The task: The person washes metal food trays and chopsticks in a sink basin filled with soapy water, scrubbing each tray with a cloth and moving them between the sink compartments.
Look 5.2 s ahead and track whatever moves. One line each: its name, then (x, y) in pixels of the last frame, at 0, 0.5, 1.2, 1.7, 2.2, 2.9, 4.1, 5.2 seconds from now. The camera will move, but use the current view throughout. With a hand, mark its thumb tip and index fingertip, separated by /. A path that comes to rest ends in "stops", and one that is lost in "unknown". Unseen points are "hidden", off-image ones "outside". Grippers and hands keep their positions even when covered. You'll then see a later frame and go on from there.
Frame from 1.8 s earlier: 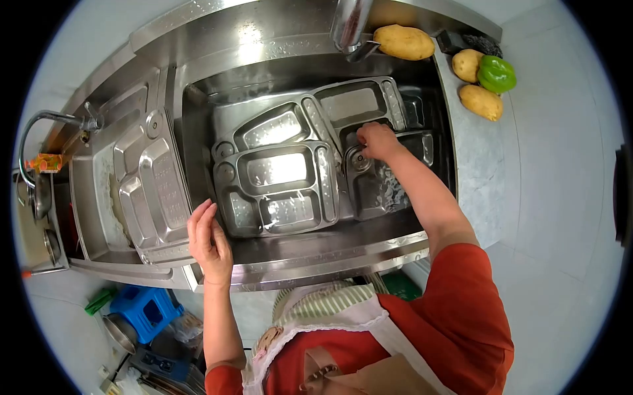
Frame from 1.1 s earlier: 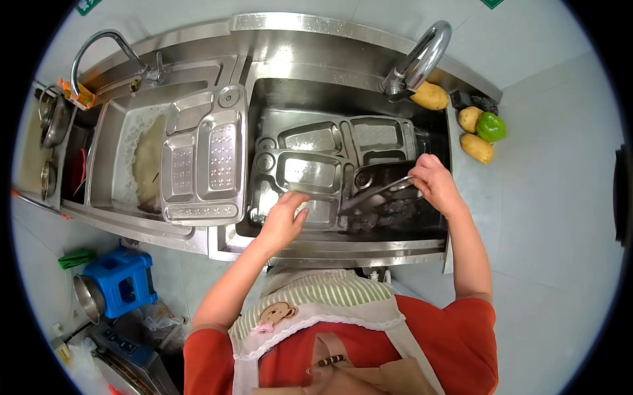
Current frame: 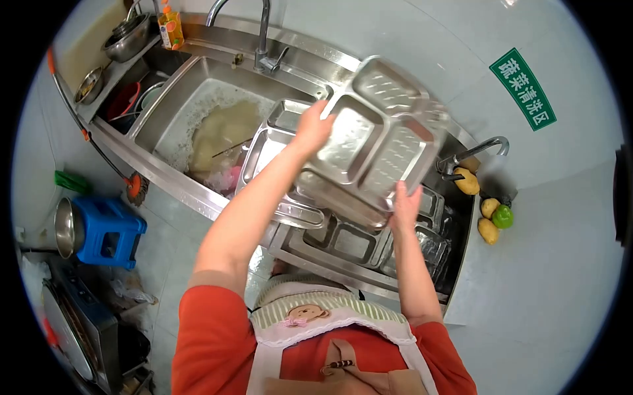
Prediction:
stack of steel compartment trays: (277, 161) (298, 172) (287, 167) (287, 166) (284, 167) (292, 164) (294, 174) (293, 169)
steel compartment tray: (373, 143) (307, 165) (292, 165) (291, 165) (288, 165) (297, 162) hidden hidden
steel compartment tray: (417, 255) (417, 255) (423, 247) (426, 246) (425, 243) (428, 240) (295, 160) (306, 166)
steel compartment tray: hidden hidden hidden hidden hidden hidden (379, 249) (403, 237)
left hand: (318, 119)/(316, 110) (258, 154)/(255, 139) (254, 173)/(249, 160) (254, 173)/(249, 161) (252, 173)/(245, 161) (251, 174)/(248, 160) (250, 172)/(250, 163) (261, 183)/(260, 169)
right hand: (391, 180)/(397, 176) (353, 195)/(359, 189) (419, 223)/(418, 219) (419, 223)/(419, 217) (416, 228)/(417, 221) (453, 242)/(456, 239) (345, 122)/(352, 122) (414, 221)/(416, 214)

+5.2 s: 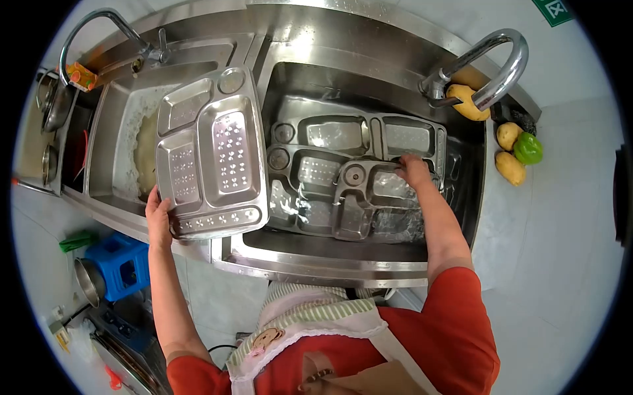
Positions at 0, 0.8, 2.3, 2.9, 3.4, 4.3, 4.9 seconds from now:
stack of steel compartment trays: (210, 158) (200, 160) (215, 157) (209, 156) (207, 157) (179, 168) (205, 157)
steel compartment tray: (382, 200) (347, 221) (215, 154) (210, 155) (199, 159) (138, 196) hidden
steel compartment tray: (310, 191) (310, 191) (325, 192) (316, 187) (337, 183) (218, 143) (218, 149)
steel compartment tray: (329, 135) (329, 135) (329, 135) (329, 135) (329, 135) (329, 135) (332, 155)
left hand: (168, 198)/(166, 180) (167, 202)/(165, 184) (171, 202)/(169, 185) (172, 201)/(168, 184) (170, 205)/(167, 186) (150, 190)/(170, 178) (169, 205)/(165, 184)
right hand: (398, 173)/(400, 161) (470, 217)/(473, 208) (368, 191)/(383, 181) (349, 167)/(355, 159) (398, 193)/(400, 185) (264, 149)/(272, 147) (353, 188)/(365, 186)

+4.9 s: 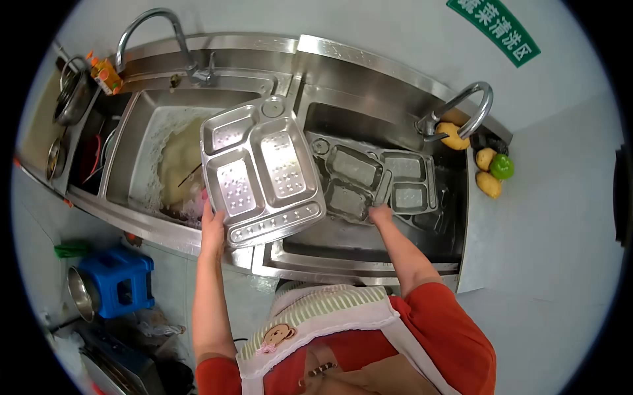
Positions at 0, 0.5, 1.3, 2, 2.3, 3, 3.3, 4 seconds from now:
steel compartment tray: (261, 170) (263, 169) (261, 169) (246, 176) hidden hidden hidden hidden
steel compartment tray: (349, 182) (344, 176) (366, 177) (335, 147) (256, 173) (271, 162) stops
steel compartment tray: (405, 182) (405, 182) (405, 182) (405, 182) (405, 182) (396, 177) (393, 179) (385, 212)
left hand: (223, 211)/(217, 193) (227, 207)/(216, 194) (223, 211)/(216, 194) (204, 198)/(219, 192) (212, 200)/(212, 191) (226, 205)/(215, 192) stops
right hand: (367, 207)/(376, 207) (373, 174)/(380, 159) (404, 186)/(405, 181) (396, 172)/(396, 161) (316, 174)/(318, 168) (400, 174)/(399, 164) (395, 159)/(393, 153) (398, 188)/(395, 186)

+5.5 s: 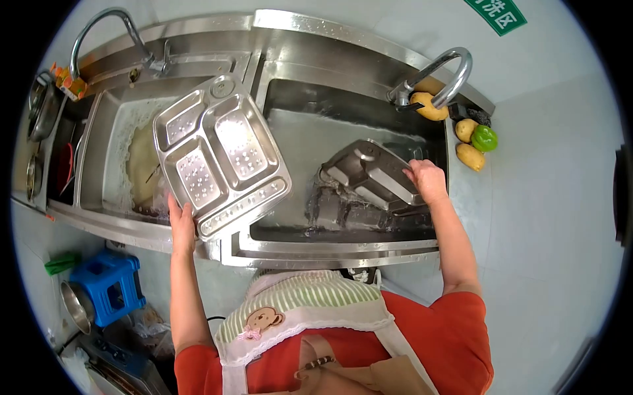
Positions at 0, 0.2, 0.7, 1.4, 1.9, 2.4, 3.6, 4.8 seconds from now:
stack of steel compartment trays: (221, 158) (219, 156) (222, 157) (214, 156) (190, 169) (211, 164) (204, 164) (220, 156)
steel compartment tray: (221, 156) (220, 154) (222, 156) (214, 156) (190, 169) (211, 161) hidden hidden
steel compartment tray: (374, 178) (376, 170) (337, 171) (383, 146) (372, 126) (355, 99) (191, 169) (214, 155)
steel compartment tray: (351, 211) (351, 211) (351, 211) (351, 211) (351, 211) (351, 211) (318, 204) (324, 166)
left hand: (187, 204)/(177, 188) (189, 203)/(178, 187) (190, 201)/(176, 187) (183, 204)/(179, 191) (195, 189)/(199, 180) (160, 188)/(181, 183) (183, 202)/(164, 188) (184, 204)/(170, 184)
right hand: (405, 171)/(414, 170) (405, 163)/(414, 163) (365, 160)/(376, 163) (374, 171)/(376, 166) (401, 214)/(409, 201) (444, 99)/(434, 105) (327, 168)/(332, 150) (367, 161)/(369, 157)

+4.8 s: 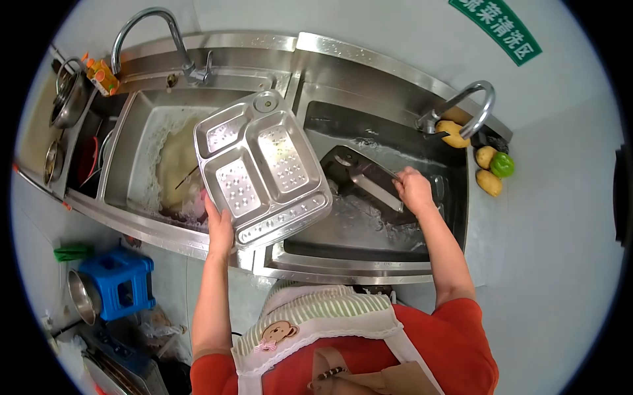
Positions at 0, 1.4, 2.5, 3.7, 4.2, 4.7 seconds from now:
stack of steel compartment trays: (262, 170) (256, 170) (359, 177) (416, 229) (426, 244) (453, 244)
steel compartment tray: (366, 185) (242, 170) hidden hidden hidden hidden
left hand: (224, 212)/(210, 192) (216, 196)/(213, 192) (398, 157)/(391, 143) (399, 245)/(436, 220) (409, 267)/(455, 246) (456, 270)/(482, 248)
right hand: (397, 183)/(399, 179) (296, 149)/(310, 133) (334, 207)/(312, 206) (328, 218)/(318, 210) (332, 212)/(317, 212) (363, 242)/(351, 238)

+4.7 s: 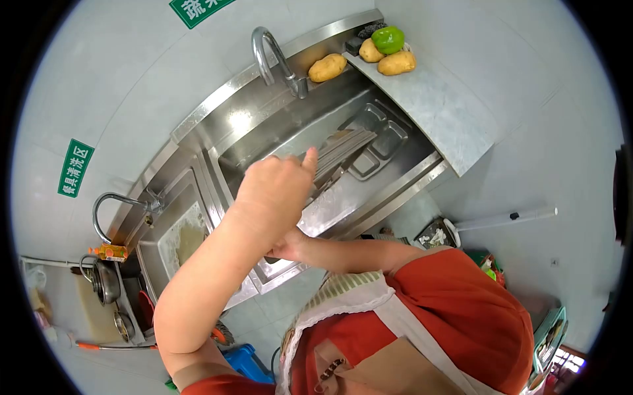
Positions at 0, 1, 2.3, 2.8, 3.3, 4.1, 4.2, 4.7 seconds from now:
stack of steel compartment trays: (328, 166) (379, 149) (359, 166) (356, 167) (351, 167) (283, 215) (281, 215) (297, 208)
left hand: (288, 200)/(310, 154) (370, 162)/(383, 130) (339, 179)/(358, 145) (336, 183)/(353, 148) (328, 187)/(345, 150) (342, 214)/(338, 204) (344, 215)/(339, 207) (345, 214)/(341, 188)
right hand: (267, 226)/(260, 228) (300, 204)/(289, 213) (285, 216)/(280, 221) (288, 220)/(283, 224) (285, 222)/(281, 227) (296, 232)/(294, 235) stops

